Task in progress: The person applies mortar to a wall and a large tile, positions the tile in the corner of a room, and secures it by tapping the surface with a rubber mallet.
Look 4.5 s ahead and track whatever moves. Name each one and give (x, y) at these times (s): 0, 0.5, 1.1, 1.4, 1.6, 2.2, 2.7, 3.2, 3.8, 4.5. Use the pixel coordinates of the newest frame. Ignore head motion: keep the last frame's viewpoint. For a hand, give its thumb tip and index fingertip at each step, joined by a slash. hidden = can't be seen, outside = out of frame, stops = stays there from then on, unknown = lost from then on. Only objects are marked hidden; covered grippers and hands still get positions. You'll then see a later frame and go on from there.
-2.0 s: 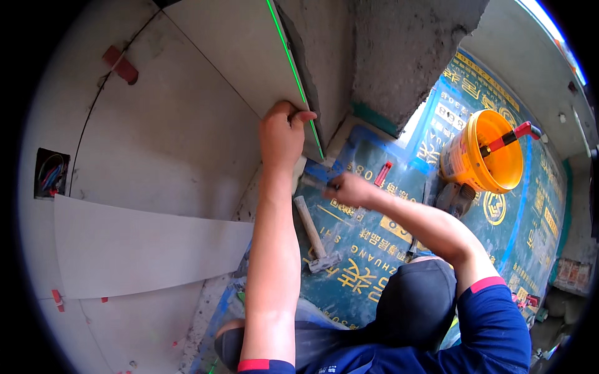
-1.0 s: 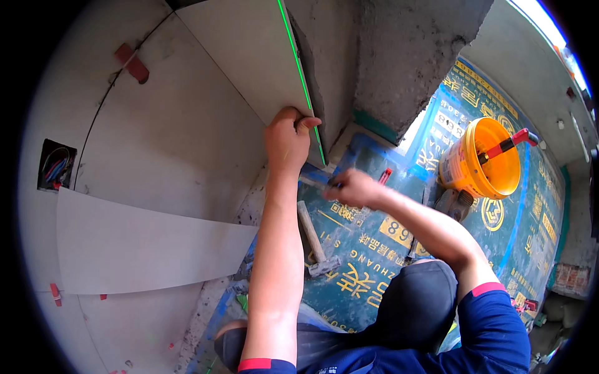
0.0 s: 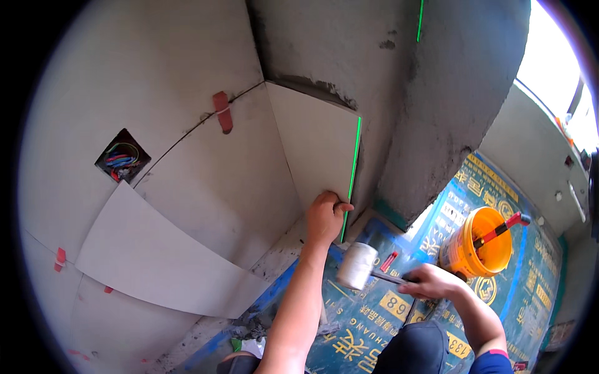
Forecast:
white rubber mallet: (363, 268) (303, 216) (286, 229) (292, 203) (279, 215) (357, 254) (378, 299) (374, 304) stops
left hand: (347, 202)/(339, 203) (351, 201)/(344, 202) (348, 199)/(342, 202) (351, 201)/(344, 201) (349, 201)/(343, 201) (347, 202)/(341, 201) (321, 205)/(311, 204) (427, 290)/(434, 280) (418, 300)/(443, 285) (371, 243)/(378, 182)
right hand: (398, 288)/(411, 292) (359, 257)/(376, 266) (349, 258)/(368, 269) (345, 239)/(360, 254) (341, 248)/(357, 259) (394, 288)/(402, 295) (384, 328)/(388, 332) unknown

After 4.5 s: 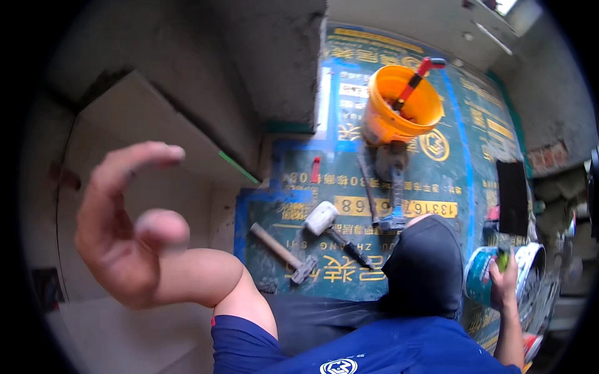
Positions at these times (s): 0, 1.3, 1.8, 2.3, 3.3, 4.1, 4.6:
trowel with lime green handle: (510, 213) (282, 186) (283, 189) (274, 181) (448, 77) (516, 316) (493, 309)
left hand: (181, 225)/(154, 148) (174, 151)/(161, 147) (173, 150)/(163, 145) (172, 145)/(167, 140) (195, 119)/(191, 117) unknown
right hand: (490, 265)/(499, 251) (297, 202)/(306, 204) (303, 202)/(312, 204) (303, 200)/(307, 198) (506, 141)/(485, 138) (499, 324)/(504, 326) (478, 329)/(480, 331)

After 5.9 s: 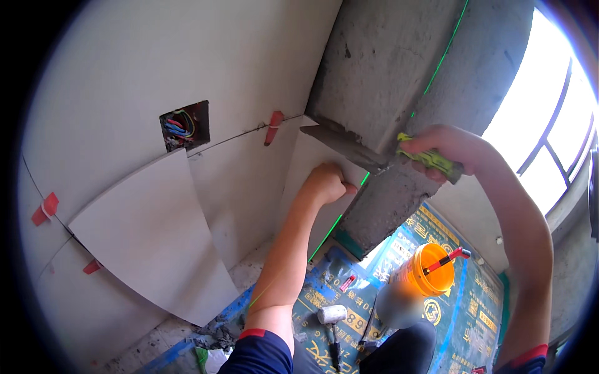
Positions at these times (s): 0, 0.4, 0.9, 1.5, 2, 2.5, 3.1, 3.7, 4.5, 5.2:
long light grey tile: (159, 238) (159, 238) (159, 238) (159, 238) (159, 238) (168, 239) (179, 327) (141, 327) (211, 290) (210, 275)
trowel with lime green handle: (365, 153) (353, 144) (432, 149) hidden hidden hidden hidden hidden hidden hidden
left hand: (349, 188)/(341, 183) (350, 187)/(336, 184) (348, 189)/(336, 188) (351, 190)/(337, 191) (358, 194)/(352, 191) (141, 178)/(119, 170) (122, 349)/(112, 353) unknown
right hand: (412, 150)/(423, 169) (390, 137)/(398, 155) (491, 165)/(482, 175) (498, 366)/outside (468, 344)/(473, 349) (284, 291)/(290, 290) (208, 358)/(202, 360) (224, 324)/(224, 325) (290, 271)/(282, 268) (287, 256)/(281, 254)

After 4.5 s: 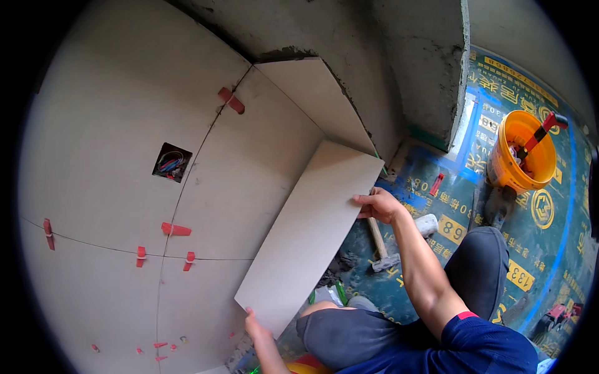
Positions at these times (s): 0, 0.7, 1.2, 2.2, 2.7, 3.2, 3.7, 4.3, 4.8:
long light grey tile: (309, 234) (304, 221) (304, 217) (305, 216) (307, 214) (306, 229) (312, 222) (283, 255) (233, 236)
left hand: (246, 306)/(254, 304) (245, 294)/(251, 293) (244, 290)/(249, 288) (245, 291)/(249, 287) (249, 289)/(254, 288) (256, 287)/(263, 288) (257, 288)/(261, 289) (205, 311)/(208, 308) (148, 242)/(139, 238)
right hand: (354, 196)/(351, 195) (343, 183)/(341, 183) (341, 182)/(340, 181) (339, 184)/(337, 182) (342, 180)/(341, 178) (348, 175)/(346, 172) (351, 175)/(352, 173) (339, 218)/(338, 222) (310, 242)/(303, 262)

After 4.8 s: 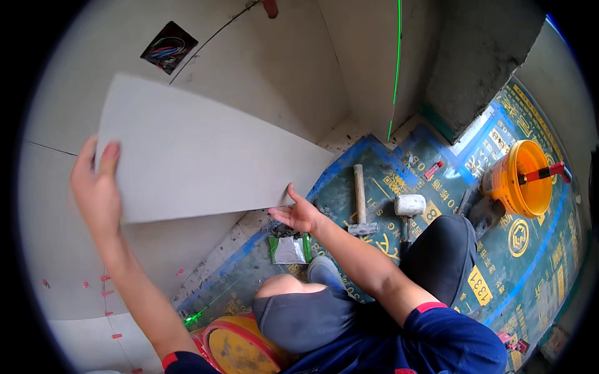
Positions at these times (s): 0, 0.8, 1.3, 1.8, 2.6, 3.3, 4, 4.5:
white rubber mallet: (409, 209) (409, 209) (409, 209) (399, 193) (356, 183) (359, 140) (352, 124) (362, 133)
long light grey tile: (206, 159) (245, 126) (224, 114) stops
left hand: (106, 144)/(97, 139) (188, 78)/(175, 63) (228, 60)/(199, 43) (367, 62)/(353, 59) (408, 59)/(361, 35) (406, 56)/(364, 37) (419, 68)/(360, 39) (423, 67)/(365, 40)
right hand: (289, 186)/(274, 205) (375, 193)/(379, 200) (397, 221)/(415, 224) (397, 209)/(399, 215) (362, 193)/(366, 197) (375, 171)/(377, 175) (378, 163)/(381, 164) (391, 160)/(400, 166)

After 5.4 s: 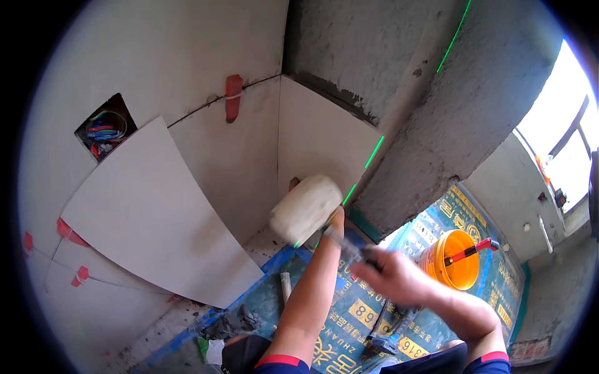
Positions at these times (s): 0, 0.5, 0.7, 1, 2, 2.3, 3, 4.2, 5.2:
white rubber mallet: (310, 212) (300, 206) (310, 198) (300, 202) (284, 201) (282, 217) (287, 214) (283, 258) (302, 239)
right hand: (354, 274)/(365, 274) (350, 268)/(361, 271) (355, 251)/(365, 262) (346, 267)/(359, 275) (342, 258)/(353, 264) (338, 268)/(351, 275) (347, 270)/(355, 275) (322, 287)/(319, 270) (331, 272)/(333, 272)

